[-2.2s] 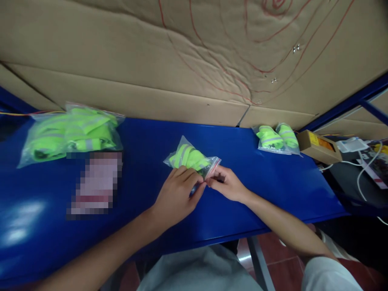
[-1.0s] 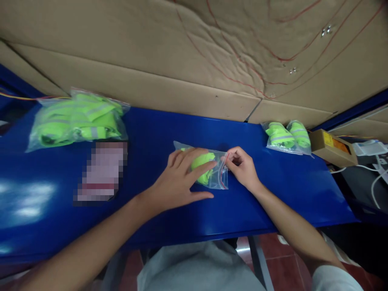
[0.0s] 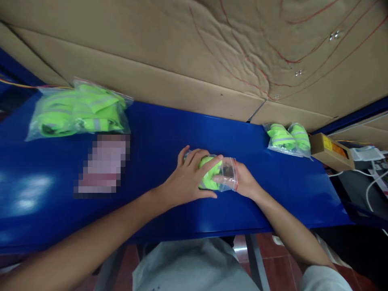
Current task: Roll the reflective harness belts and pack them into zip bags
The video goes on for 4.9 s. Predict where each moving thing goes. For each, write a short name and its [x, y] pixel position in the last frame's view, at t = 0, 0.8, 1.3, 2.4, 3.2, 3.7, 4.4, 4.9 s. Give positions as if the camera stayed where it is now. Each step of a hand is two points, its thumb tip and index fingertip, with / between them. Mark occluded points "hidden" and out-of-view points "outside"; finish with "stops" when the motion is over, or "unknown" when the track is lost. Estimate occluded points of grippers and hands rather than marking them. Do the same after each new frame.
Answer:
neon green reflective harness belt: [209, 172] [208, 169] [210, 162] [248, 135] [214, 165] [217, 184] [226, 163] [220, 180]
clear plastic zip bag: [213, 172] [215, 170] [217, 162] [161, 108] [168, 125] stops
left hand: [214, 194]/[219, 157] [211, 188]/[214, 145] [202, 179]/[206, 138] [163, 123]/[138, 97] [216, 185]/[209, 148] [207, 187]/[216, 160] [197, 168]/[202, 139] [211, 170]/[208, 146]
right hand: [213, 182]/[213, 168] [213, 183]/[212, 163] [222, 167]/[219, 158] [261, 138]/[262, 142] [217, 184]/[213, 162] [229, 174]/[223, 163] [255, 148]/[246, 150] [243, 162]/[236, 162]

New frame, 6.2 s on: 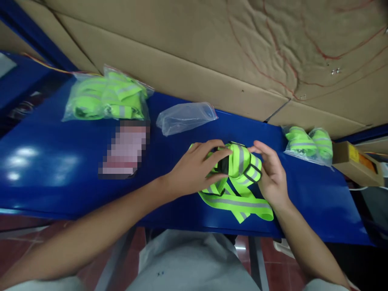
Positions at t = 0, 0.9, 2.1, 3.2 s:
neon green reflective harness belt: [233, 178] [224, 186] [225, 184] [227, 179]
left hand: [224, 174]/[228, 154] [214, 156]/[221, 156] [222, 170]/[224, 162] [214, 154]/[220, 142]
right hand: [254, 163]/[255, 145] [238, 177]/[238, 167] [234, 172]/[240, 173] [257, 155]/[254, 144]

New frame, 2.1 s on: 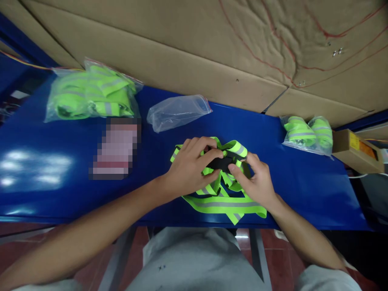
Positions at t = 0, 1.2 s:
left hand: [218, 165]/[220, 157] [209, 148]/[215, 136]
right hand: [230, 166]/[236, 167] [254, 148]/[250, 137]

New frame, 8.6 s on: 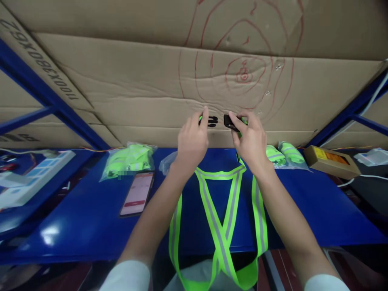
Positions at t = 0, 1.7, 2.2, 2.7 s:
neon green reflective harness belt: [218, 210] [216, 171] [198, 168] [188, 176]
left hand: [202, 129]/[208, 108] [203, 139]/[210, 113] [179, 127]/[199, 109] [183, 129]/[191, 105]
right hand: [236, 131]/[228, 113] [211, 135]/[196, 149] [214, 169]/[196, 163] [192, 172]/[181, 163]

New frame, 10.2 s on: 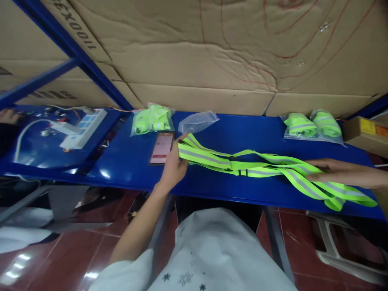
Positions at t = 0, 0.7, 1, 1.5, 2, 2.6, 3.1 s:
neon green reflective harness belt: [264, 170] [259, 166] [260, 159] [268, 156] [263, 163] [261, 164] [254, 161]
left hand: [188, 153]/[189, 135] [186, 155]/[187, 143] [197, 148]/[200, 148] [205, 140]/[209, 133] [210, 155]/[210, 141] [210, 133]/[207, 136] [213, 128]/[210, 134]
right hand: [305, 171]/[302, 163] [205, 172]/[200, 161] [213, 167]/[222, 172] [232, 157]/[230, 133] [212, 149]/[217, 156] [210, 158]/[209, 161] [208, 166]/[203, 163]

